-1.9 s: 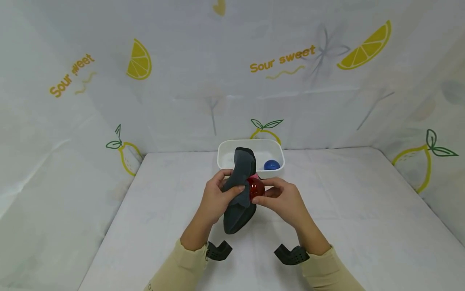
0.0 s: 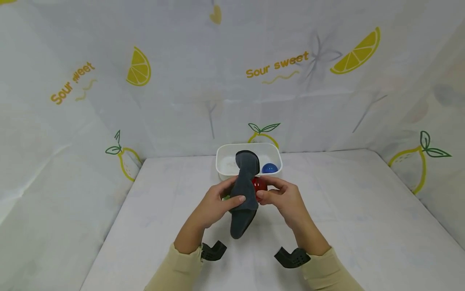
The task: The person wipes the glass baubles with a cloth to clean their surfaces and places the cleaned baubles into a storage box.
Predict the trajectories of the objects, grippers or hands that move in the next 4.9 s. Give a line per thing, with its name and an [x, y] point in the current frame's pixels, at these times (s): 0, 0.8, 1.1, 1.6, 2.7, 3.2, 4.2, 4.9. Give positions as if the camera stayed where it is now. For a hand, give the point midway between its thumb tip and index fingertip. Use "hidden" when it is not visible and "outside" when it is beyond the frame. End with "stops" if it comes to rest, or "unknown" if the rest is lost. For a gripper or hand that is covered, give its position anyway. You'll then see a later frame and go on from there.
right hand: [264, 184] [261, 189] [260, 191] [259, 189] [259, 191] [258, 192] [261, 185] [260, 187]

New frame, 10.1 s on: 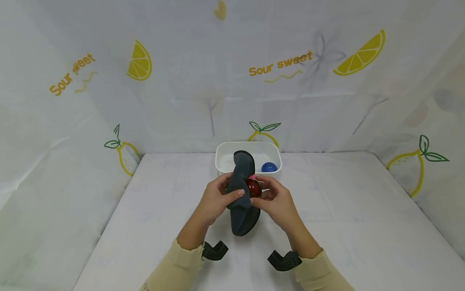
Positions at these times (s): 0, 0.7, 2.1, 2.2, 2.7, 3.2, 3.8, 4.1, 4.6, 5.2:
right hand: [258, 189] [261, 187] [264, 183] [265, 182] [263, 181] [259, 185] stops

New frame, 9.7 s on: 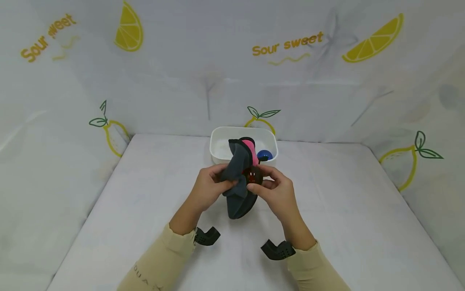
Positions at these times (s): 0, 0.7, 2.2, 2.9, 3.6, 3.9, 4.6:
gray and pink cleaning cloth: [238, 179] [236, 180] [233, 179] [229, 175] [178, 163] [159, 158] [175, 170]
red glass bauble: [253, 176] [251, 178] [248, 183] [244, 179] [223, 175] [228, 171] [239, 155]
left hand: [243, 174] [242, 173] [239, 175] [231, 169] [176, 165] [155, 165] [182, 175]
right hand: [257, 176] [255, 177] [254, 179] [249, 178] [230, 172] [235, 168] [246, 151]

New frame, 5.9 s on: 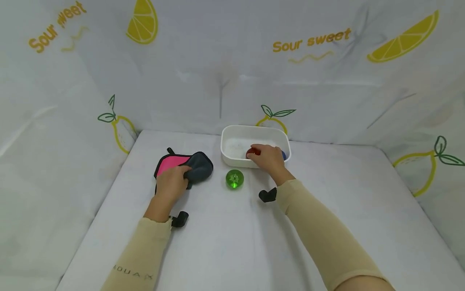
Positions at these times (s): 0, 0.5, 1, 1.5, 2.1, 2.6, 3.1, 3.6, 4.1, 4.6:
gray and pink cleaning cloth: [185, 169] [185, 169] [185, 169] [185, 169] [186, 168] [186, 169] [186, 169] [174, 154] [205, 155] [233, 169]
green glass bauble: [234, 179] [234, 179] [234, 179] [234, 179] [234, 179] [236, 184] [241, 188] [245, 184] [258, 170] [255, 170]
left hand: [193, 174] [193, 175] [193, 175] [192, 175] [193, 176] [193, 177] [191, 174] [174, 150] [203, 146] [235, 161]
right hand: [255, 151] [256, 150] [257, 151] [258, 148] [248, 171] [241, 181] [245, 188] [249, 182] [265, 168] [262, 170]

